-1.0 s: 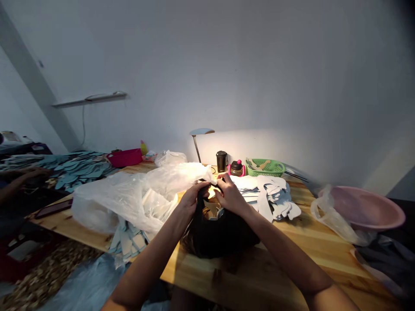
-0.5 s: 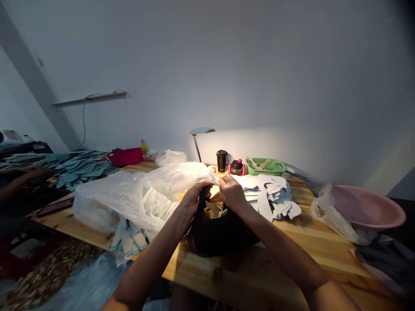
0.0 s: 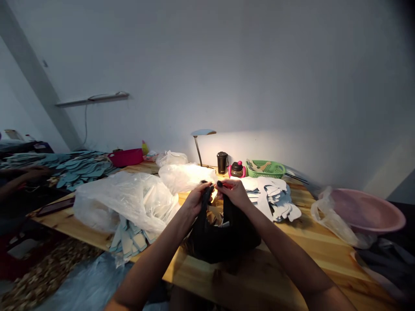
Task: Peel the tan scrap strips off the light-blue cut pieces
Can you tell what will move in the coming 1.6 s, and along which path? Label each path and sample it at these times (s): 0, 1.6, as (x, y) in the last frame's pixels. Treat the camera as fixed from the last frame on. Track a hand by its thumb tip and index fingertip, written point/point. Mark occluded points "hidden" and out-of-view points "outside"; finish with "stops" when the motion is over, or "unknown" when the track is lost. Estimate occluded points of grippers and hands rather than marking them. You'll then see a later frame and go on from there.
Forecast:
black plastic bag: (222, 233) (238, 230)
crumpled clear plastic bag: (184, 177) (203, 261)
right hand: (215, 188)/(214, 188) (218, 210)/(215, 214)

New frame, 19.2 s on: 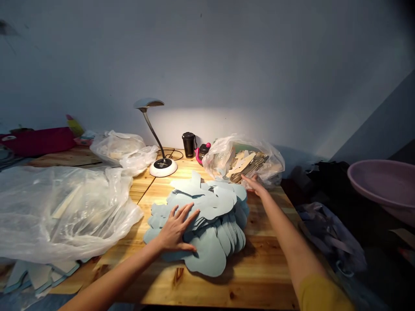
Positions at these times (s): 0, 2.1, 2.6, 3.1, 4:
stack of broad light-blue cut pieces: (201, 220) (193, 221) stops
large translucent bag of cut pieces: (65, 212) (19, 235) (8, 258) outside outside

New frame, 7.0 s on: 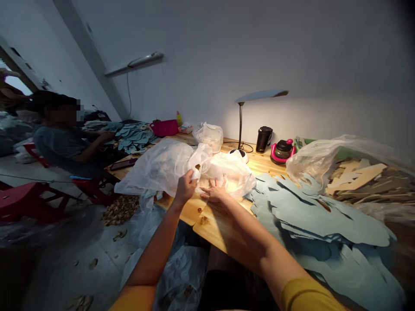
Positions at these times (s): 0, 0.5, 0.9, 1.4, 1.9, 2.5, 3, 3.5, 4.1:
stack of broad light-blue cut pieces: (318, 229) (318, 229) (318, 229) (318, 229) (330, 221) (335, 225) (331, 226) (334, 231) (356, 230)
large translucent bag of cut pieces: (161, 168) (171, 171) stops
small white plastic bag of pieces: (228, 175) (231, 176) (236, 169) (232, 172) stops
left hand: (196, 180)/(197, 181) (225, 196)/(223, 184) (228, 192)/(218, 179) (241, 199)/(241, 194) (306, 236)/(306, 201) (305, 222)/(312, 198) (291, 240)/(292, 207) (293, 242)/(306, 211) (291, 198)/(298, 184)
right hand: (201, 194)/(202, 189) (228, 180)/(230, 176) (227, 172)/(229, 171) (278, 247)/(270, 231) (316, 261)/(307, 244) (338, 271)/(335, 248) (342, 272)/(342, 244) (346, 274)/(349, 248) (342, 271)/(345, 244)

